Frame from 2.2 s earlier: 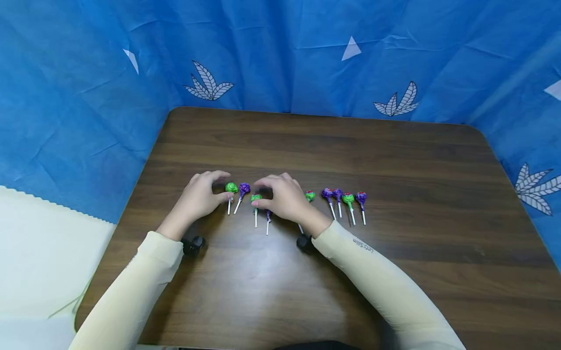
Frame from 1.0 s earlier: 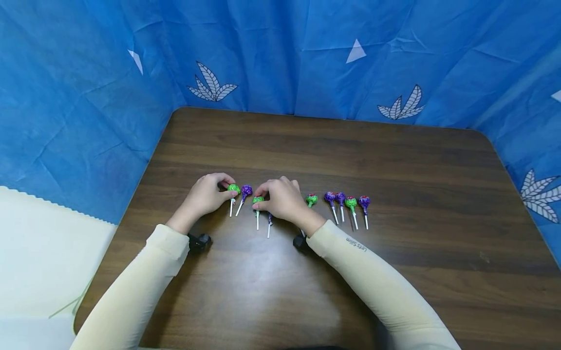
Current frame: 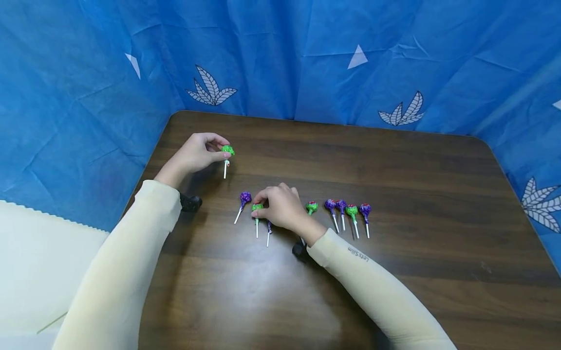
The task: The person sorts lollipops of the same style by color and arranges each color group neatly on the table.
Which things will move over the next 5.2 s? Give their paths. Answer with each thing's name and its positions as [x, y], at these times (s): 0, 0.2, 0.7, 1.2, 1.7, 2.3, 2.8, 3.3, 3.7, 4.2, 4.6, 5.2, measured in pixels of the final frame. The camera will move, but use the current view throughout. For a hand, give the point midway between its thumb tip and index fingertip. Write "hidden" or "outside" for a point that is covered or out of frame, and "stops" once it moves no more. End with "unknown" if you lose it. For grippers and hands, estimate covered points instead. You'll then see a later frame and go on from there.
green lollipop: [257, 216] [257, 216] [257, 215] [257, 214] [257, 211] [260, 171] [261, 163] [262, 163] [269, 166] stops
left hand: [227, 150] [226, 149] [228, 154] [230, 156] [230, 156] [230, 156] [230, 157] [229, 156] [229, 154] [256, 162] [298, 207] [300, 221]
right hand: [250, 212] [250, 211] [249, 210] [249, 210] [251, 206] [256, 164] [257, 157] [258, 158] [268, 149] [305, 184] [308, 202] [311, 210]

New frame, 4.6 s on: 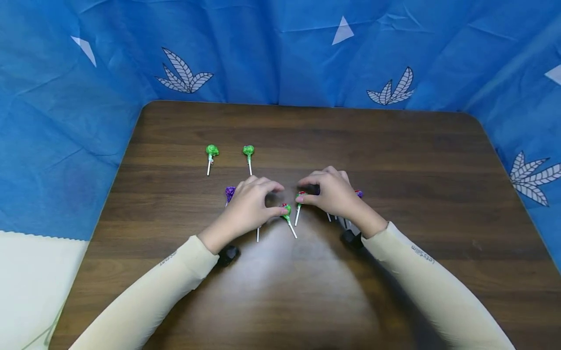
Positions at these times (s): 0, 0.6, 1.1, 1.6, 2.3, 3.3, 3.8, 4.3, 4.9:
green lollipop: [288, 218] [287, 217] [286, 215] [287, 215] [288, 211] [287, 155] stops
green lollipop: [299, 205] [312, 209] [314, 210] [315, 214] [313, 215] [311, 213] stops
left hand: [285, 201] [289, 215] [291, 213] [292, 212] [292, 206] [291, 147] [287, 148] stops
right hand: [296, 194] [300, 203] [301, 205] stops

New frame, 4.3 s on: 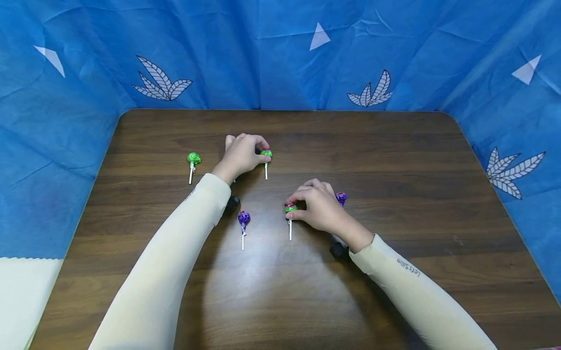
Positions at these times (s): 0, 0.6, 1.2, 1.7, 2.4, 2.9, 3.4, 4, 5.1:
green lollipop: [290, 217] [291, 216] [291, 206] [295, 172] [297, 163] stops
left hand: [268, 154] [269, 154] [270, 156] [271, 157] [271, 157] [270, 156] [270, 157] [273, 154] [214, 195]
right hand: [284, 213] [285, 213] [286, 201] [292, 165] [294, 154] [294, 155] [316, 156] [326, 204] [323, 207]

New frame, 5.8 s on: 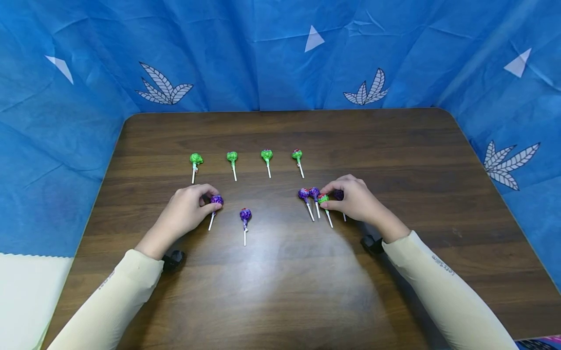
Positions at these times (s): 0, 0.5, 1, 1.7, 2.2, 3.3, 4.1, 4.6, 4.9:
green lollipop: [326, 207] [326, 208] [328, 201] [336, 154] [337, 156] stops
purple lollipop: [216, 208] [215, 208] [215, 209] [215, 209] [216, 210] [215, 208] [215, 209] [209, 211] [190, 211]
left hand: [217, 203] [217, 204] [217, 205] [217, 206] [217, 205] [218, 204] [218, 204] [212, 203] [192, 203]
right hand: [321, 202] [321, 202] [325, 193] [335, 145] [337, 148] stops

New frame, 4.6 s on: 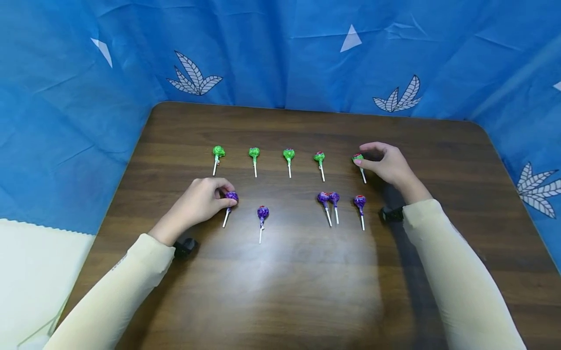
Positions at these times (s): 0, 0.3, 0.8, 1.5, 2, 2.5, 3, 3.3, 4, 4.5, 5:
purple lollipop: [230, 205] [212, 203] [194, 219] [194, 222] [195, 221] [196, 220] [196, 220] [196, 220] [196, 220] hidden hidden
purple lollipop: [262, 220] [262, 220] [262, 220] [262, 220] [262, 220] [263, 218] [264, 218] [264, 218] [266, 220] [253, 216] [246, 226]
left hand: [233, 198] [214, 196] [195, 212] [196, 215] [223, 201] [266, 212] [267, 212] [268, 211] [269, 213] [255, 210] [246, 221]
right hand: [359, 155] [359, 157] [360, 158] [360, 157] [322, 189] [318, 197] stops

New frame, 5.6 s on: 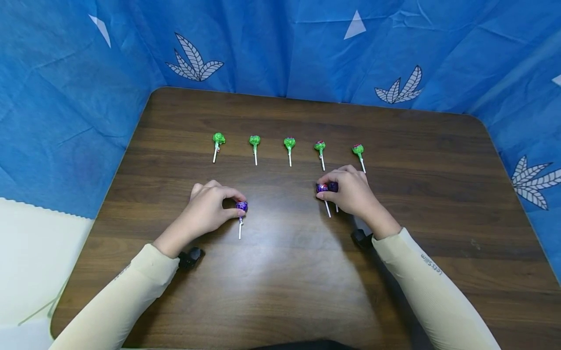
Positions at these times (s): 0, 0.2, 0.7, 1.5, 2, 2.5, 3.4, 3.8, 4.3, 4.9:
purple lollipop: [324, 196] [324, 196] [310, 197] [290, 216] [286, 219] [285, 218] [293, 229] stops
left hand: [243, 210] [245, 210] [244, 210] [246, 210] [246, 210] [247, 210] [266, 201] [321, 188] [346, 185] [344, 190]
right hand: [317, 191] [317, 192] [304, 192] [283, 211] [280, 215] [279, 215] [318, 194] [358, 187] [362, 190] [366, 192]

